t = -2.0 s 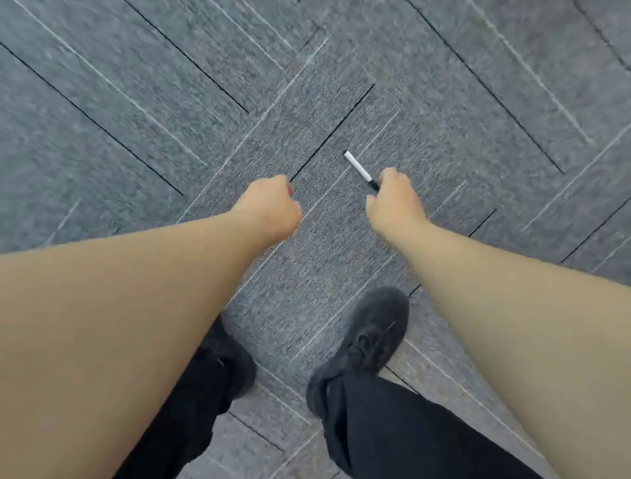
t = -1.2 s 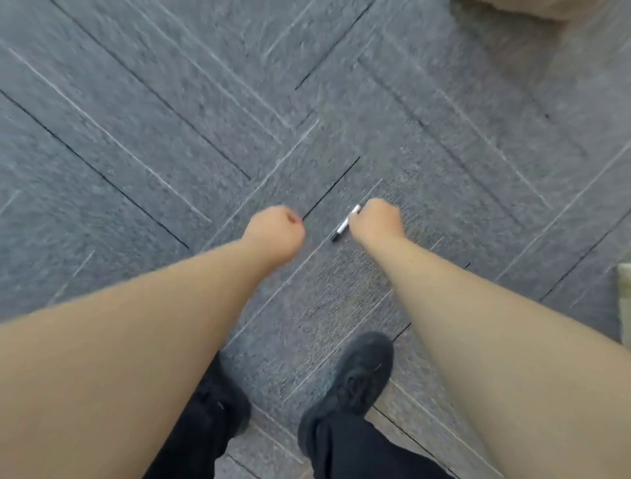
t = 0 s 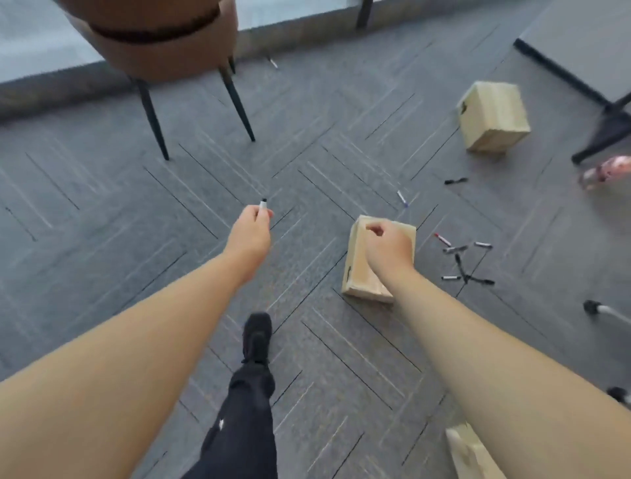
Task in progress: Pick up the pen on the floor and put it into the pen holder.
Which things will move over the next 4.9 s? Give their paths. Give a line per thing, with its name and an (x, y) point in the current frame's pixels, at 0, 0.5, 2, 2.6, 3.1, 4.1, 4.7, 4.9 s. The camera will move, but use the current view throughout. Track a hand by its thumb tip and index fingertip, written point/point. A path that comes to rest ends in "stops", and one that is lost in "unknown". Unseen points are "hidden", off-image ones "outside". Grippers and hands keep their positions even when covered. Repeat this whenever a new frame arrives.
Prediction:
white marker with black cap: (263, 207) outside (278, 1) (271, 65) (274, 15) (476, 63) (489, 94) (467, 140)
white marker with black cap: (273, 63) (273, 63) (273, 63) (273, 61) (281, 12) (466, 50) hidden hidden
left hand: (262, 205)/(274, 216) outside/(308, 13) outside/(282, 5) (270, 63)/(274, 67) (270, 7)/(278, 12) (469, 68)/(467, 55) (487, 95)/(474, 94) (466, 138)/(456, 141)
right hand: (371, 231)/(364, 226) (390, 24)/(380, 33) (301, 2)/(301, 9) (275, 65)/(277, 65) (283, 11)/(283, 15) (403, 47)/(409, 40) (427, 108)/(431, 96) (416, 147)/(420, 138)

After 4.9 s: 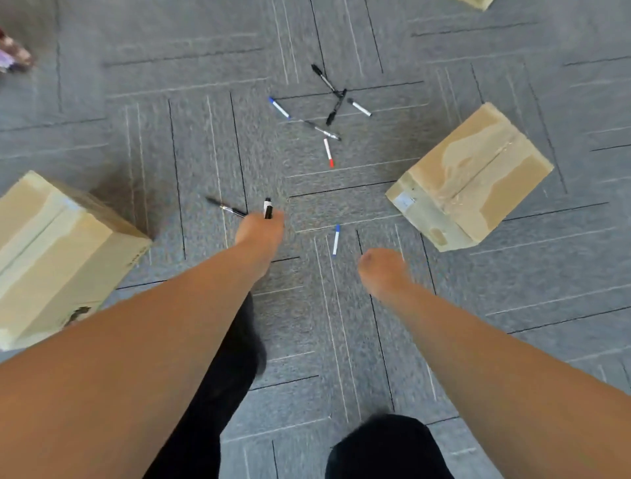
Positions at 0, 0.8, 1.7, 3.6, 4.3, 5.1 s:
white marker with black cap: (268, 208) (236, 215) (211, 202) hidden hidden hidden
white marker with blue cap: (336, 240) (276, 204) (216, 200) (274, 125) stops
black pen: (227, 207) (227, 207) (224, 185) (278, 112) (278, 109) (274, 109)
bunch of assorted pens and markers: (323, 117) (323, 117) (323, 117) (343, 108) (346, 99) (277, 104)
left hand: (280, 210)/(279, 227) (246, 206)/(251, 223) (221, 196)/(227, 207) (274, 133)/(268, 125) stops
right hand: (376, 269)/(374, 277) (280, 212)/(280, 214) (256, 192)/(256, 198) (338, 111)/(345, 110) (339, 94)/(346, 99) (271, 110)/(278, 105)

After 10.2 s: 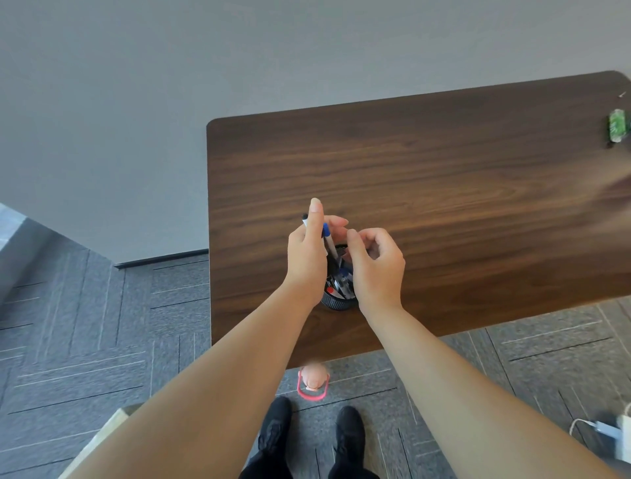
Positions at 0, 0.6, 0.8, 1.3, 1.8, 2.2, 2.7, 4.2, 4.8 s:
bunch of assorted pens and markers: (342, 281) (342, 281) (342, 281) (342, 281) (342, 281) hidden hidden (335, 248) (318, 208)
black mesh pen holder: (340, 284) (340, 284) (340, 284) (340, 284) (340, 284) hidden hidden (339, 250) (321, 207)
left hand: (314, 202)/(349, 228) (324, 238)/(333, 212) (300, 240)/(305, 228) (284, 306)/(283, 303) (227, 362)/(236, 357) (182, 467)/(190, 458) (235, 428)/(239, 426) (348, 271)/(325, 232) (285, 194)/(257, 176)
right hand: (352, 230)/(350, 241) (365, 238)/(349, 230) (365, 226)/(353, 220) (352, 224)/(345, 218) (294, 372)/(287, 370) (272, 477)/outside (278, 419)/(283, 410) (348, 243)/(339, 232) (303, 154)/(298, 140)

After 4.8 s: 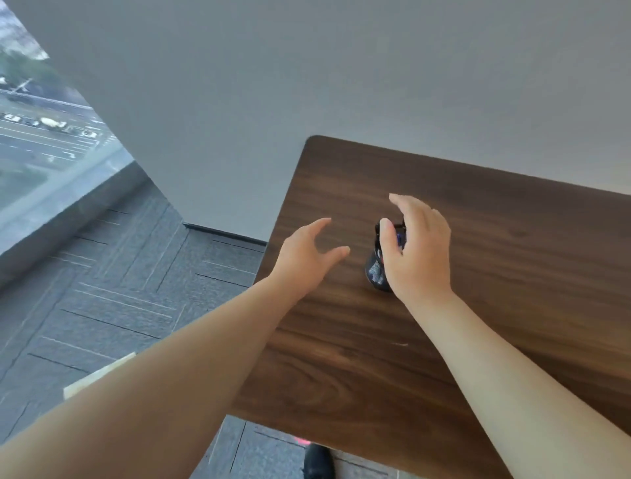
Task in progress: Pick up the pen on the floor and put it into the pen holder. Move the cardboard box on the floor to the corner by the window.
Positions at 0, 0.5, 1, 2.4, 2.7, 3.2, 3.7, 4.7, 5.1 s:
taped cardboard box: (97, 376) (97, 376) (97, 376) (116, 412) (36, 353) outside (17, 187) (109, 160) (148, 158)
left hand: (351, 247)/(330, 214) outside outside (70, 441)/(64, 478) outside outside outside (68, 160)/(68, 162) (120, 169)/(122, 174)
right hand: (388, 218)/(389, 198) (22, 321)/(34, 311) outside (90, 388)/(102, 363) outside/(7, 298) outside (4, 139)/(33, 133) (126, 136)/(138, 140) (162, 135)/(170, 136)

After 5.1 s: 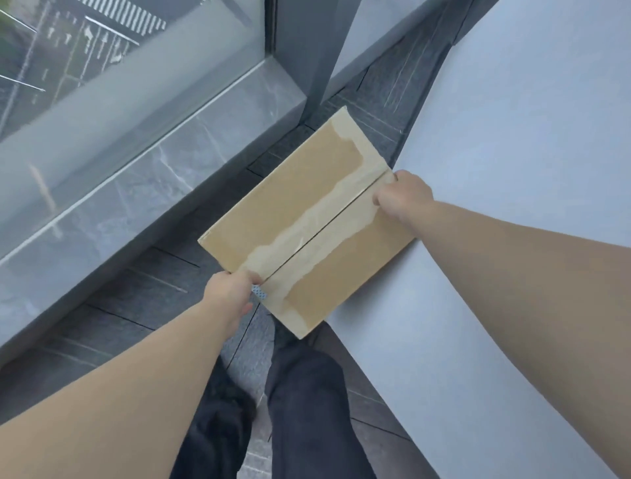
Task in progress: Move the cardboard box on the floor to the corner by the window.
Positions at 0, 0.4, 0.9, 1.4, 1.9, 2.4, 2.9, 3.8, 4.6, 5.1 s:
taped cardboard box: (311, 227) (326, 193) (349, 142) (361, 136) (392, 143) (392, 143) hidden hidden hidden hidden
left hand: (257, 280)/(251, 277) (284, 246)/(283, 247) (327, 191)/(322, 198) (298, 156)/(296, 165) unknown
right hand: (380, 197)/(386, 187) (374, 159)/(383, 149) (340, 213)/(337, 187) (373, 181)/(373, 157) unknown

